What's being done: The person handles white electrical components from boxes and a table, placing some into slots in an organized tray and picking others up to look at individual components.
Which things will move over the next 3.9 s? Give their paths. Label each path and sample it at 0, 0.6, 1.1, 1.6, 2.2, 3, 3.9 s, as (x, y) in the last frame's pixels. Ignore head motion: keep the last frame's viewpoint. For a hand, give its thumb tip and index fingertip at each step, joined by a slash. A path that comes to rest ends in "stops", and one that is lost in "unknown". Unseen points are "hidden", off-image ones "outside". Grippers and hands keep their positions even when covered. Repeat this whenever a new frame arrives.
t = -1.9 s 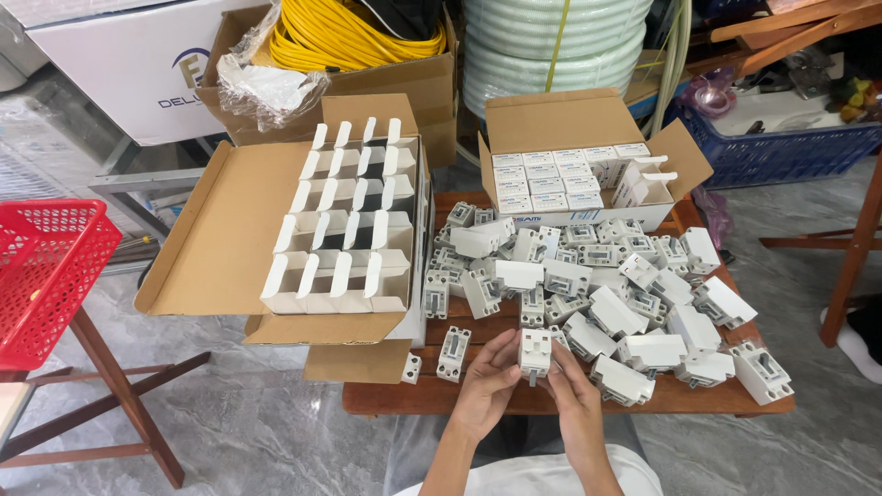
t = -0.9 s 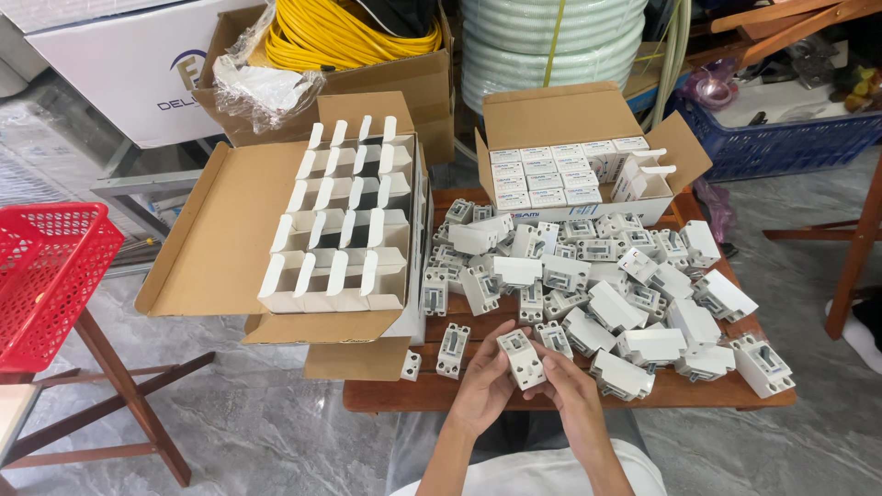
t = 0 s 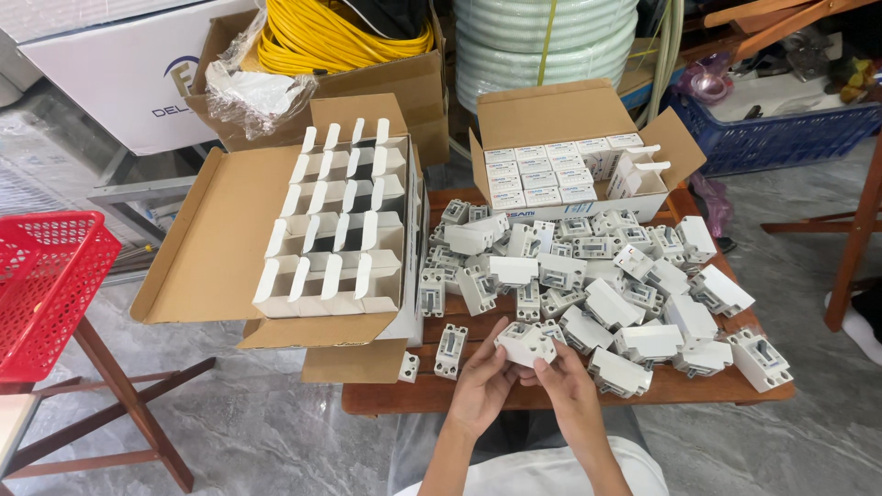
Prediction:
white circuit breaker: (526, 344) (543, 360) (566, 352) (587, 341) (628, 352) (514, 332) (506, 334)
small white product box: (630, 165) (630, 165) (630, 165) (629, 149) (518, 251) (518, 358) (509, 352)
left hand: (501, 348)/(506, 319) (525, 337)/(528, 314) (659, 156)/(660, 162) (659, 123)/(640, 160) (553, 236)/(535, 227) (532, 367)/(490, 321) (537, 366)/(493, 321)
right hand: (539, 363)/(537, 338) (540, 364)/(549, 337) (572, 358)/(586, 343) (582, 353)/(598, 335) (624, 360)/(646, 343) (509, 352)/(530, 326) (513, 363)/(521, 333)

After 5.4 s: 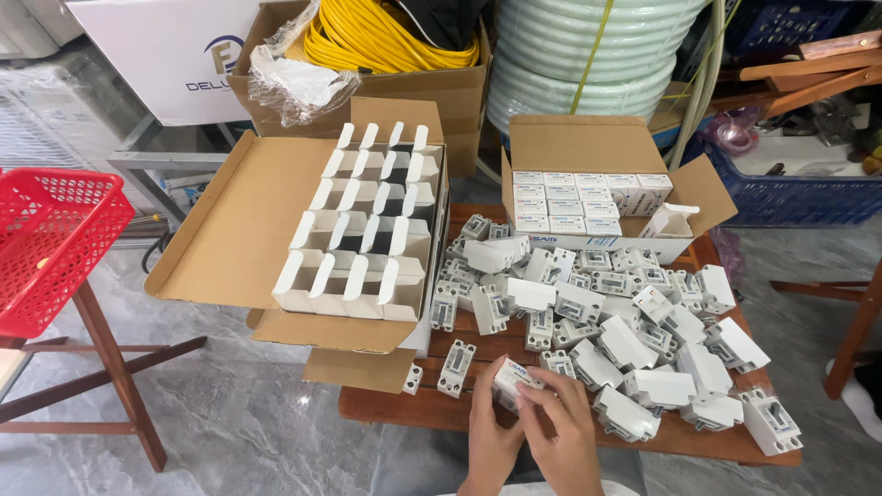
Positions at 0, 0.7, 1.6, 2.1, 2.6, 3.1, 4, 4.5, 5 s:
small white product box: (515, 386) (517, 385) (522, 394) (630, 302) (640, 176) (622, 194) (622, 201) stops
left hand: (529, 401)/(503, 358) (511, 394)/(498, 360) (504, 405)/(502, 381) (553, 385)/(536, 348) (545, 343)/(541, 321) (544, 344)/(537, 323) (542, 344)/(535, 322) (530, 337)/(523, 320) (512, 347)/(506, 345)
right hand: (522, 400)/(519, 387) (516, 403)/(518, 392) (502, 410)/(541, 389) (617, 315)/(647, 282) (626, 181)/(654, 159) (607, 195)/(629, 183) (616, 202)/(622, 198) (570, 222)/(570, 200) (529, 307)/(521, 273)

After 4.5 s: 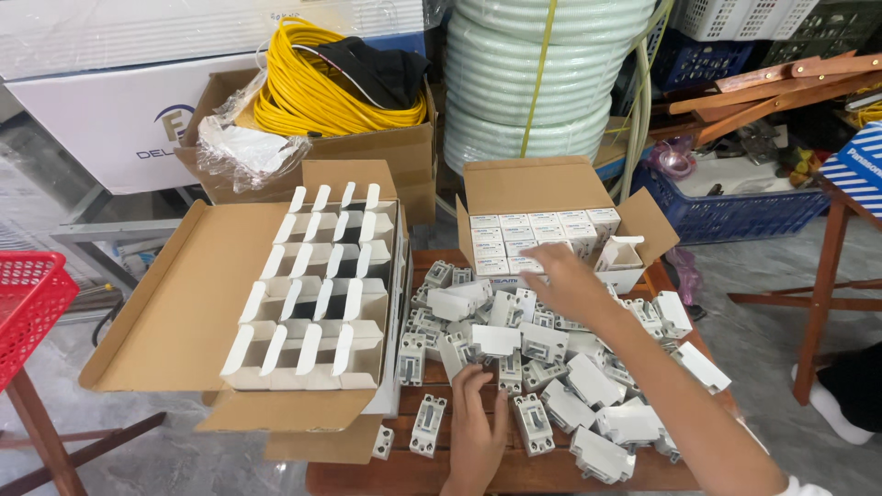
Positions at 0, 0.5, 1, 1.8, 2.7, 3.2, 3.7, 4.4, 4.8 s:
white circuit breaker: (496, 340) (490, 340) (508, 427) (496, 439) (500, 399) (482, 411) (487, 411) (488, 417) (485, 425)
left hand: (502, 393)/(493, 375) (485, 406)/(479, 404) (485, 436)/(499, 412) (495, 452)/(492, 410) (492, 398)/(496, 378) (478, 408)/(483, 384) (480, 413)/(488, 394) (481, 432)/(483, 397) (479, 439)/(483, 403)
right hand: (529, 270)/(527, 247) (498, 361)/(487, 326) (495, 425)/(488, 380) (507, 479)/(515, 435) (511, 438)/(511, 393) unknown

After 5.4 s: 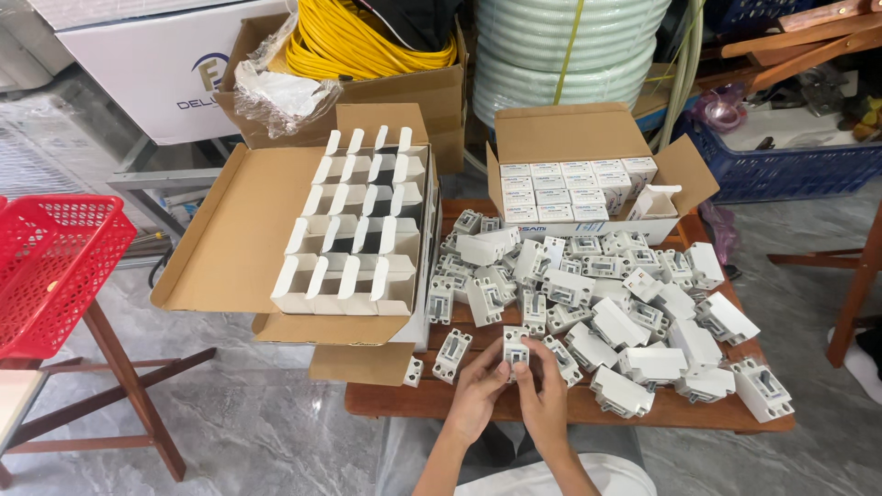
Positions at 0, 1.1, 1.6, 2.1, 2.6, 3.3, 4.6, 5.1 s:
white circuit breaker: (517, 350) (512, 348) (515, 348) (513, 349) (515, 354) (513, 353) (502, 356) (496, 357)
left hand: (509, 363)/(512, 336) (499, 356)/(507, 331) (502, 359)/(501, 331) (500, 357)/(500, 342) (492, 354)/(499, 355) (507, 368)/(497, 325) (487, 353)/(497, 325) (469, 344)/(505, 334)
right hand: (521, 362)/(523, 340) (524, 368)/(526, 335) (529, 368)/(531, 335) (521, 371)/(538, 333) (521, 373)/(541, 333) (533, 367)/(536, 336) (510, 377)/(512, 354) (502, 385)/(508, 358)

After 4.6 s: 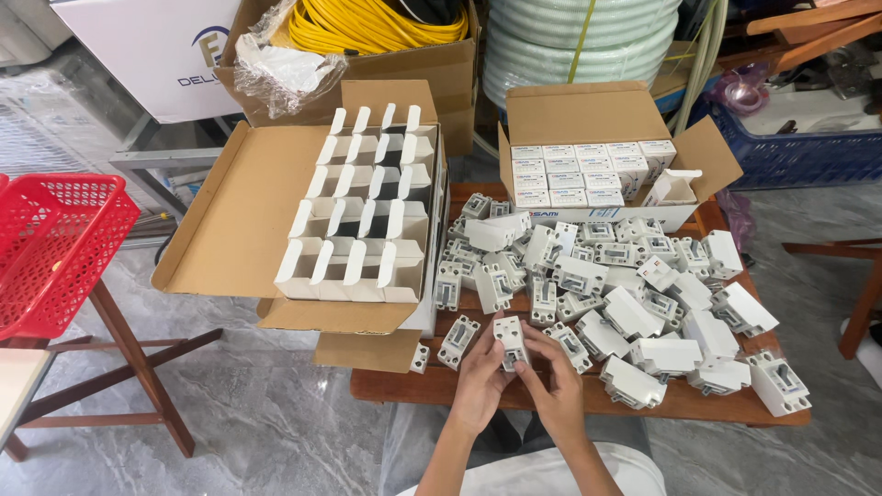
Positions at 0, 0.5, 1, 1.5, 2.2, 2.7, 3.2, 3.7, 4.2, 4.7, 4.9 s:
left hand: (495, 339)/(504, 312) (476, 330)/(513, 320) (485, 332)/(502, 325) (505, 344)/(498, 317) (490, 338)/(495, 326) (497, 343)/(500, 318) (487, 337)/(502, 321) (481, 334)/(506, 330) (480, 333)/(507, 331) (494, 342)/(500, 320) (494, 341)/(500, 321)
right hand: (518, 364)/(520, 341) (509, 372)/(516, 345) (523, 366)/(528, 337) (544, 360)/(539, 331) (517, 370)/(530, 347) (508, 373)/(539, 323) (505, 377)/(525, 348) (507, 378)/(525, 351) (520, 375)/(531, 391) (521, 367)/(524, 342) (526, 365)/(526, 338)

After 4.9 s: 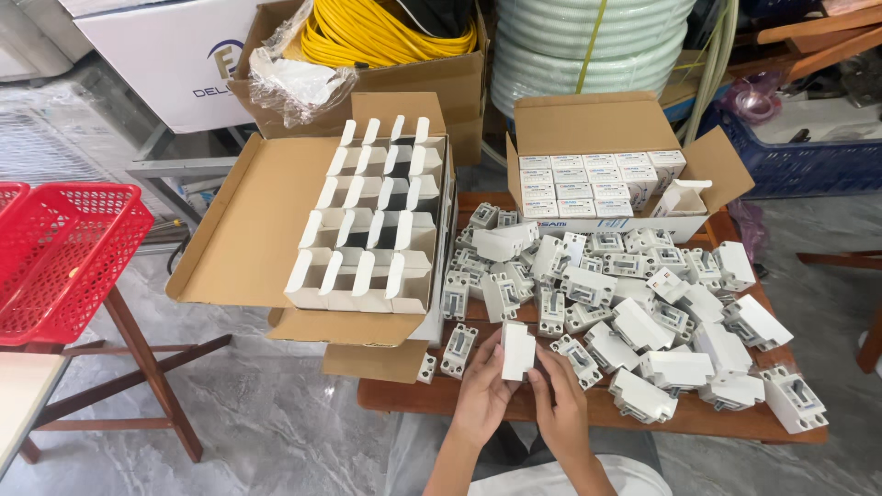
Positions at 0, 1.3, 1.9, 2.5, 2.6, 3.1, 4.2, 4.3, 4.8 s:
left hand: (501, 349)/(506, 330) (508, 351)/(514, 332) (510, 352)/(514, 334) (504, 350)/(510, 328) (505, 353)/(511, 329) (506, 353)/(510, 337) (527, 379)/(517, 341) (526, 378)/(516, 341) (518, 362)/(514, 333)
right hand: (533, 374)/(533, 347) (525, 374)/(540, 339) (531, 373)/(544, 339) (522, 378)/(534, 343) (518, 380)/(530, 345) (533, 373)/(540, 344) (531, 375)/(538, 340) (532, 373)/(539, 338) (546, 368)/(553, 347)

